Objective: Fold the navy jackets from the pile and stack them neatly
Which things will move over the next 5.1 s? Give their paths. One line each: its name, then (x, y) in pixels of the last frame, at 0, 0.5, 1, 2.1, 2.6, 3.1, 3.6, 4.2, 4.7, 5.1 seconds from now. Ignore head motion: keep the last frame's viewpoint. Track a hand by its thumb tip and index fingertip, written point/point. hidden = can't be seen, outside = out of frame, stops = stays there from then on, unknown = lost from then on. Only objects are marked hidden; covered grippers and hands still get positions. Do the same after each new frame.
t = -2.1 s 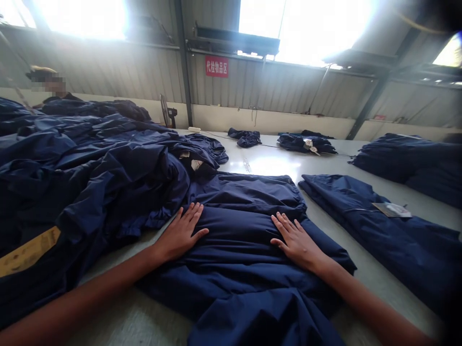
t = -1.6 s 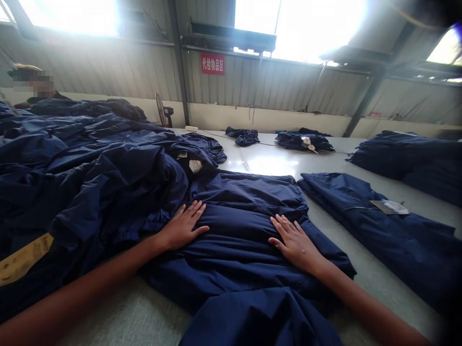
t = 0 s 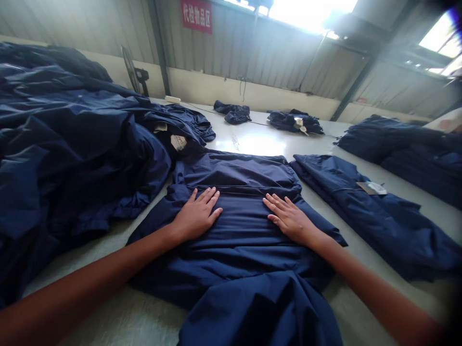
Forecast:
navy hooded jacket with hang tags: (240, 231) (240, 227) (243, 226) (255, 277) (247, 225) (241, 220) (244, 221) (243, 224) (243, 225) (238, 223)
left hand: (221, 209)/(222, 194) (220, 210)/(221, 195) (220, 211)/(220, 195) outside (217, 208)/(215, 189) (228, 222)/(216, 231) (218, 220)/(216, 192) (225, 213)/(222, 202) (214, 202)/(213, 201) (218, 216)/(218, 210)
right hand: (267, 216)/(260, 201) (269, 216)/(261, 203) (268, 216)/(261, 204) outside (309, 209)/(304, 201) (289, 235)/(283, 214) (283, 241)/(275, 218) (286, 232)/(280, 215) (335, 220)/(329, 217) (295, 228)/(292, 213)

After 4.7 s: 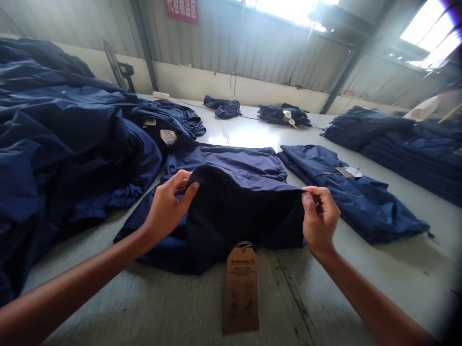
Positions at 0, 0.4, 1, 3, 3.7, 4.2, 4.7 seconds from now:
left hand: (201, 185)/(201, 185) (207, 200)/(206, 195) (206, 207)/(208, 204) unknown
right hand: (304, 195)/(301, 193) (276, 207)/(273, 194) (285, 205)/(282, 202) (283, 204)/(283, 200) (304, 194)/(304, 204) (298, 207)/(292, 198) (291, 223)/(287, 209)

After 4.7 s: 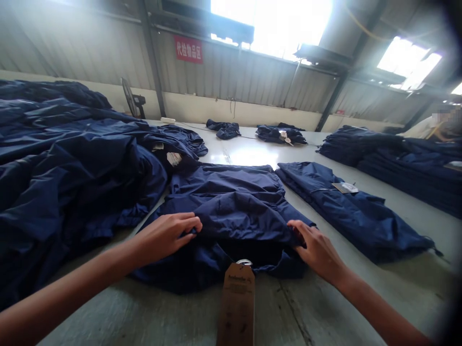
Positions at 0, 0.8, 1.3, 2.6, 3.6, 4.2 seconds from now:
left hand: (193, 232)/(198, 233) (235, 233)/(238, 209) (237, 236)/(238, 211) (245, 278)/(242, 270) (242, 260)/(239, 265) (246, 255)/(240, 260)
right hand: (291, 239)/(287, 224) (249, 233)/(245, 208) (251, 228)/(245, 209) (251, 286)/(251, 276) (254, 287)/(246, 279) (246, 287)/(249, 268)

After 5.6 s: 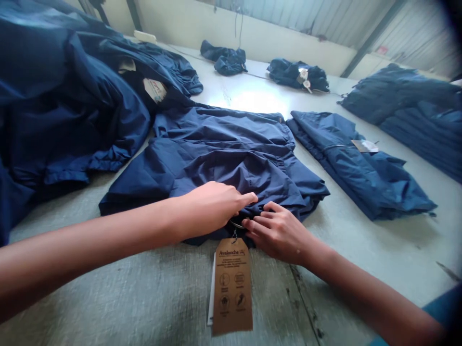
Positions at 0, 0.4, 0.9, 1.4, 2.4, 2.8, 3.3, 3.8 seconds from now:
navy hooded jacket with hang tags: (225, 168) (227, 168) (224, 173) (222, 166) (219, 170) (217, 170) stops
left hand: (232, 210)/(251, 203) (229, 212)/(245, 206) (204, 208)/(225, 190) (208, 219)/(227, 215) (212, 254)/(208, 255) (212, 259)/(218, 260) (210, 245)/(203, 249) (208, 255)/(210, 257)
right hand: (248, 231)/(245, 228) (244, 226)/(242, 220) (260, 204)/(254, 185) (253, 229)/(242, 211) (243, 266)/(223, 258) (241, 270)/(234, 264) (240, 263)/(244, 267) (234, 276)/(240, 268)

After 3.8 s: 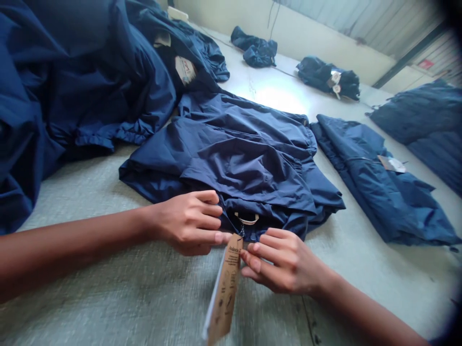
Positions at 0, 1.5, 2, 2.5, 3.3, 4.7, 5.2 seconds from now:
left hand: (220, 242)/(222, 244) (226, 267)/(220, 259) (228, 282)/(238, 275) (231, 271)/(236, 271) (231, 275)/(239, 273) (222, 186)/(232, 177) (221, 178)/(230, 155)
right hand: (242, 267)/(248, 261) (253, 240)/(244, 223) (264, 242)/(245, 226) (260, 262)/(245, 229) (256, 252)/(244, 232) (283, 198)/(275, 177) (285, 187)/(280, 164)

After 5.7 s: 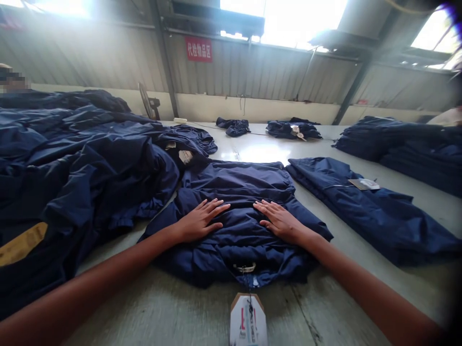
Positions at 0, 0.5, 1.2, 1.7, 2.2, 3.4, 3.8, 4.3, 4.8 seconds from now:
navy hooded jacket with hang tags: (237, 221) (236, 228) (234, 230) (229, 217) (235, 225) (234, 237) (232, 227) (230, 230) (231, 235)
left hand: (222, 227)/(229, 208) (221, 234)/(231, 216) (199, 170)/(206, 162) (191, 164)/(196, 160) unknown
right hand: (259, 224)/(252, 207) (259, 228)/(252, 212) (278, 171)/(273, 169) (270, 168)/(271, 165) (301, 152)/(298, 148) (299, 229)/(292, 213) (289, 219)/(283, 207) (269, 208)/(264, 196) (269, 210)/(264, 200)

